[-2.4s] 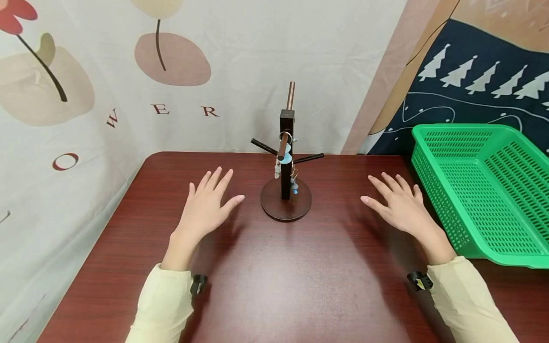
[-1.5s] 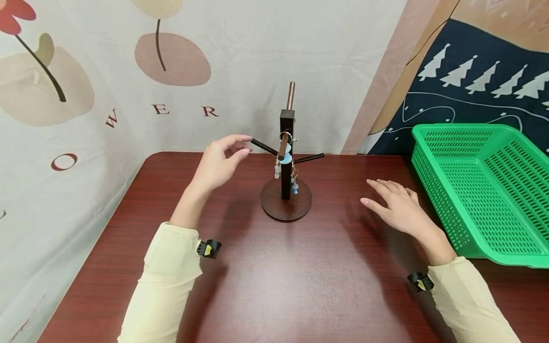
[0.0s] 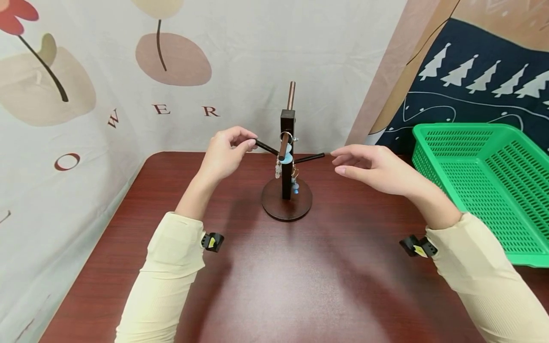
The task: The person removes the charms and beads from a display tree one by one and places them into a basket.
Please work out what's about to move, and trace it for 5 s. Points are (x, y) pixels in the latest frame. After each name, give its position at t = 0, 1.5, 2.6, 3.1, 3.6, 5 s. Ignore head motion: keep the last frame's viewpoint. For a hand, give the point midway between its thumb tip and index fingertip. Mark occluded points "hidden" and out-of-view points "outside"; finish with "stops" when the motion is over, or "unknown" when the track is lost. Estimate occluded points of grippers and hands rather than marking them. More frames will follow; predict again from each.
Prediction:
right hand: (327, 163) (285, 161) (285, 143) (286, 142) (288, 145) (286, 156)

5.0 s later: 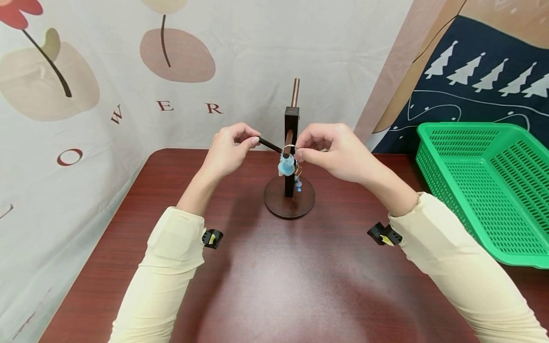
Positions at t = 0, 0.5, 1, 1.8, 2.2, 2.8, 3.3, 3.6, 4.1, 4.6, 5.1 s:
light blue charm with silver ring: (287, 164) (286, 170) (305, 176) (338, 168) (354, 159) (367, 152) (384, 145) (399, 142) (429, 139) (454, 143) (473, 150)
right hand: (290, 154) (289, 161) (298, 163) (337, 154) (355, 144) (371, 138) (389, 132) (404, 129) (436, 125) (465, 127) (485, 135)

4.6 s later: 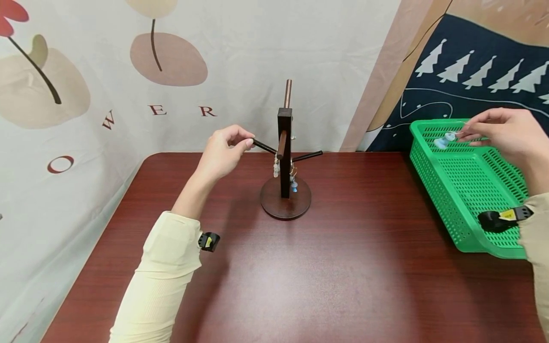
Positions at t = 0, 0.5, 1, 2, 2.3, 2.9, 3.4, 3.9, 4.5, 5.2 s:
light blue charm with silver ring: (445, 140) (465, 147) (471, 152) (471, 202) stops
right hand: (456, 124) (475, 131) (485, 138) (467, 130) (450, 129) (408, 134) (376, 142) (354, 148) (323, 163) (294, 174)

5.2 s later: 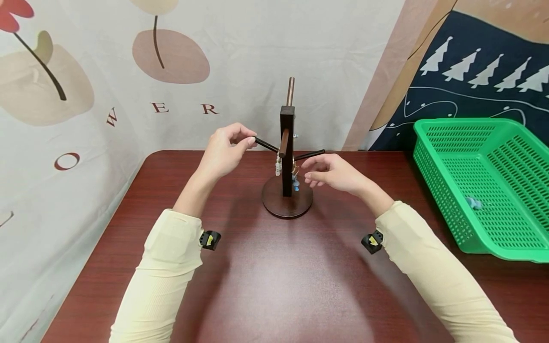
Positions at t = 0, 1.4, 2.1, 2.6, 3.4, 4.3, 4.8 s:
blue charm with gold clasp: (296, 181) (298, 185) (304, 179) (309, 177) (318, 174) (329, 171) (332, 169)
right hand: (296, 173) (294, 176) (302, 173) (306, 170) (316, 167) (327, 162) (331, 160)

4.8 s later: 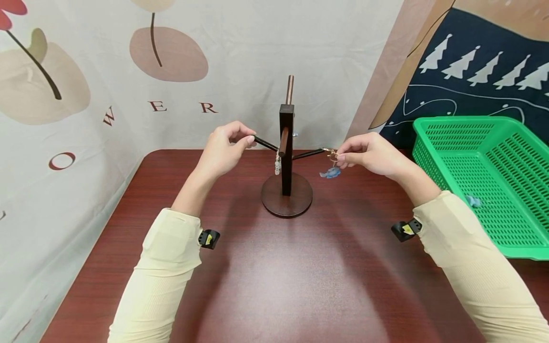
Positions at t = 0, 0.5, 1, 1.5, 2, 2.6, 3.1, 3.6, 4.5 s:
blue charm with gold clasp: (331, 168) (334, 166) (338, 166) (346, 166) (357, 162) (373, 158) (383, 154) (399, 150) (429, 151)
right hand: (330, 159) (333, 158) (336, 158) (345, 155) (358, 152) (376, 144) (387, 140) (403, 137) (435, 140)

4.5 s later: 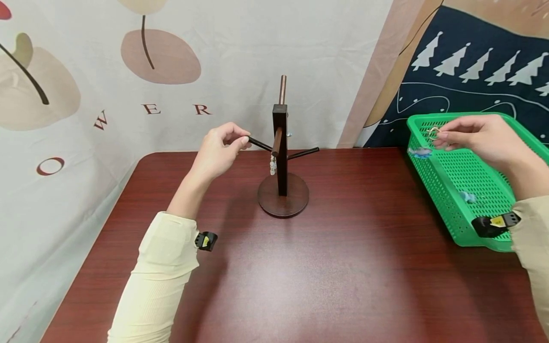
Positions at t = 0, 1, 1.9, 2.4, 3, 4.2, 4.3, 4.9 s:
blue charm with gold clasp: (423, 149) (454, 151) hidden hidden hidden hidden hidden hidden
right hand: (429, 137) (465, 135) (474, 136) (469, 136) (452, 138) (399, 138) (393, 138) (352, 147)

